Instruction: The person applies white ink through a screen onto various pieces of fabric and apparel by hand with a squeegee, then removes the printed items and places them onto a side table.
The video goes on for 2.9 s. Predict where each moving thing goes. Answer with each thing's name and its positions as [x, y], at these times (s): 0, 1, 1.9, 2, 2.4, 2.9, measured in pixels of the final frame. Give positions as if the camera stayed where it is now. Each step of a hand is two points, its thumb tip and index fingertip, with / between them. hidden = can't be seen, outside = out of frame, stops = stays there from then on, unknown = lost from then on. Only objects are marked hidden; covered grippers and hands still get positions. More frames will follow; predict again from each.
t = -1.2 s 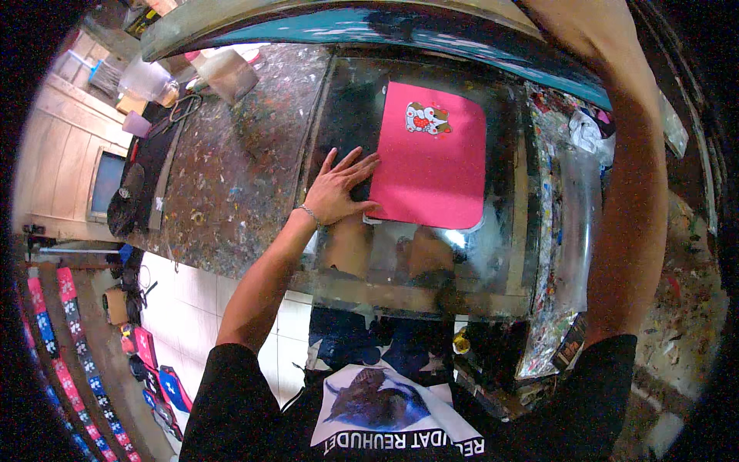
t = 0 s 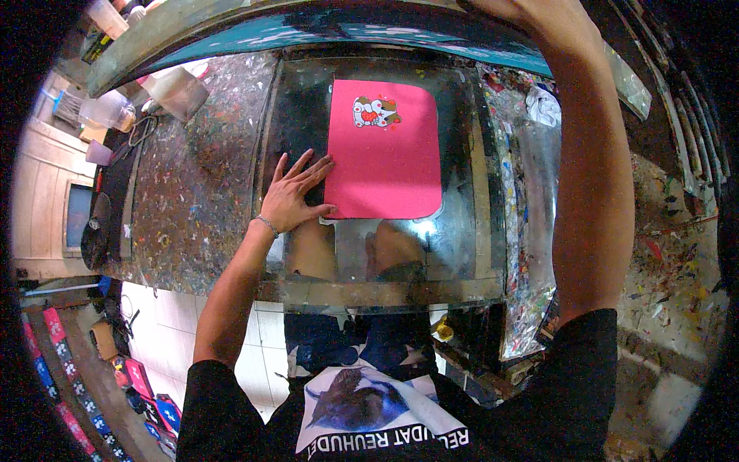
wooden printing screen with teal mesh: [341, 29] [346, 119] [353, 140] [350, 140] [360, 148] [354, 125]
small wooden squeegee: hidden [371, 199] [376, 128] [376, 102] [368, 189] [375, 197]
left hand: [334, 210]/[332, 161] [276, 232]/[270, 203] [309, 260]/[302, 237] [309, 259]/[302, 239] [314, 268]/[307, 244] [286, 237]/[275, 203]
right hand: outside [387, 227]/[399, 197] [392, 133]/[383, 120] [394, 114]/[385, 102] [386, 199]/[379, 185] [386, 241]/[396, 193]

